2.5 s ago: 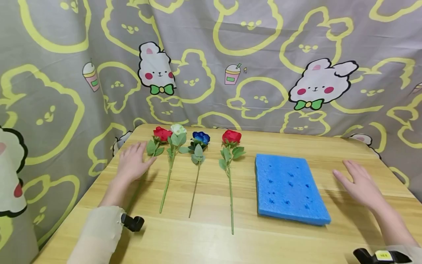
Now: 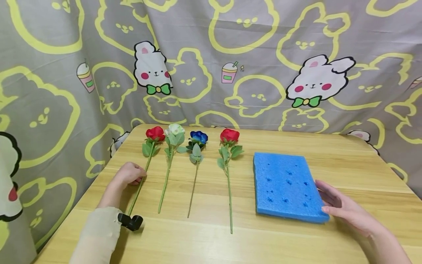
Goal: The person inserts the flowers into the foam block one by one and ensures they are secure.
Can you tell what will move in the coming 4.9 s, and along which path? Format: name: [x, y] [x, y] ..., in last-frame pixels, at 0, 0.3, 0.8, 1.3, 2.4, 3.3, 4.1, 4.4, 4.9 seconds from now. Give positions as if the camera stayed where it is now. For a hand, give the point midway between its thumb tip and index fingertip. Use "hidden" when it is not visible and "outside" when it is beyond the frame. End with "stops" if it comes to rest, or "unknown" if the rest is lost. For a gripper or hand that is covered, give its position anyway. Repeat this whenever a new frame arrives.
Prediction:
large red rose: [150, 156] [150, 155] [152, 150] [166, 142] [210, 134] [252, 124] [283, 110] [300, 112] [313, 116]
left hand: [144, 177] [144, 174] [148, 166] [162, 160] [210, 150] [248, 150] [282, 134] [298, 135] [310, 137]

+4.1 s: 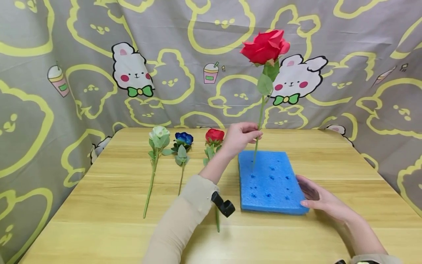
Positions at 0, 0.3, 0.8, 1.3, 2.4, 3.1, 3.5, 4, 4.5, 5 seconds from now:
large red rose: [262, 107] [278, 109] [290, 112] [292, 113] [297, 120] stops
left hand: [262, 131] [277, 131] [289, 133] [290, 131] [291, 142] [286, 147] [276, 143] [244, 149] [190, 152] [152, 161]

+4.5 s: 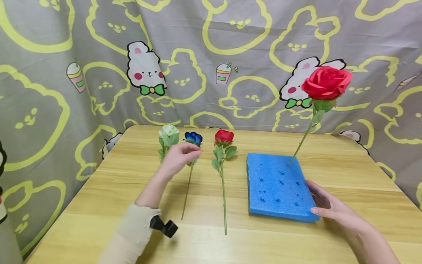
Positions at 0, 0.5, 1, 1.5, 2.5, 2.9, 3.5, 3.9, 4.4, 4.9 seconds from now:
white rose: [164, 152] [164, 152] [164, 152] [164, 158] [166, 160] [170, 159] [171, 154] [174, 147] [188, 138] [207, 123]
left hand: [200, 152] [162, 159] [157, 165] [161, 167] [164, 173] [165, 173] [168, 169] [172, 164] [186, 159] [206, 152]

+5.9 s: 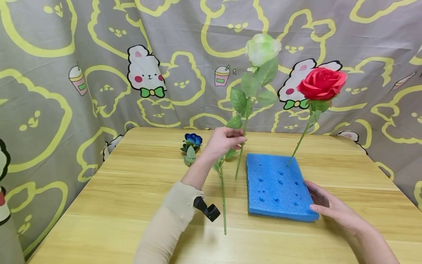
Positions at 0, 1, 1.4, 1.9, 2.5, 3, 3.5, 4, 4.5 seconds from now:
white rose: [249, 107] [266, 108] [268, 110] [276, 104] [273, 109] [272, 113] [274, 117] [274, 121] [273, 121]
left hand: [247, 138] [266, 134] [266, 132] [272, 131] [272, 134] [270, 140] [270, 145] [270, 148] [269, 149]

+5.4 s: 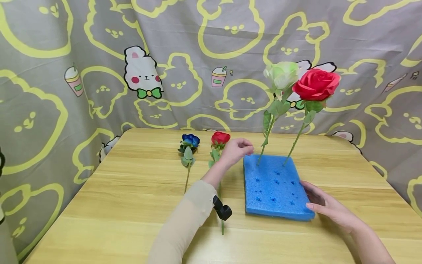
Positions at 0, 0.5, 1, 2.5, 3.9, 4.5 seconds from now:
left hand: [254, 148] [227, 142] [206, 145] [188, 177] [191, 179] [192, 174]

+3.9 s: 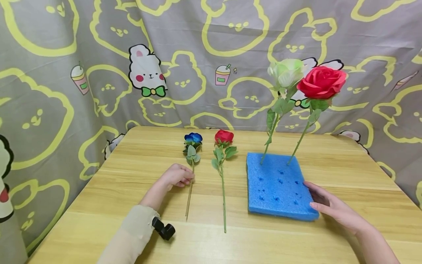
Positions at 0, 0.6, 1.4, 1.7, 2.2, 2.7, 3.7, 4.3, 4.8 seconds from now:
blue rose: [193, 164] [194, 156] [201, 148] [208, 145] [220, 141] [239, 139] [296, 152] [311, 150] [322, 153]
left hand: [194, 177] [195, 172] [203, 167] [209, 167] [220, 164] [238, 166] [287, 176] [309, 170] [320, 170]

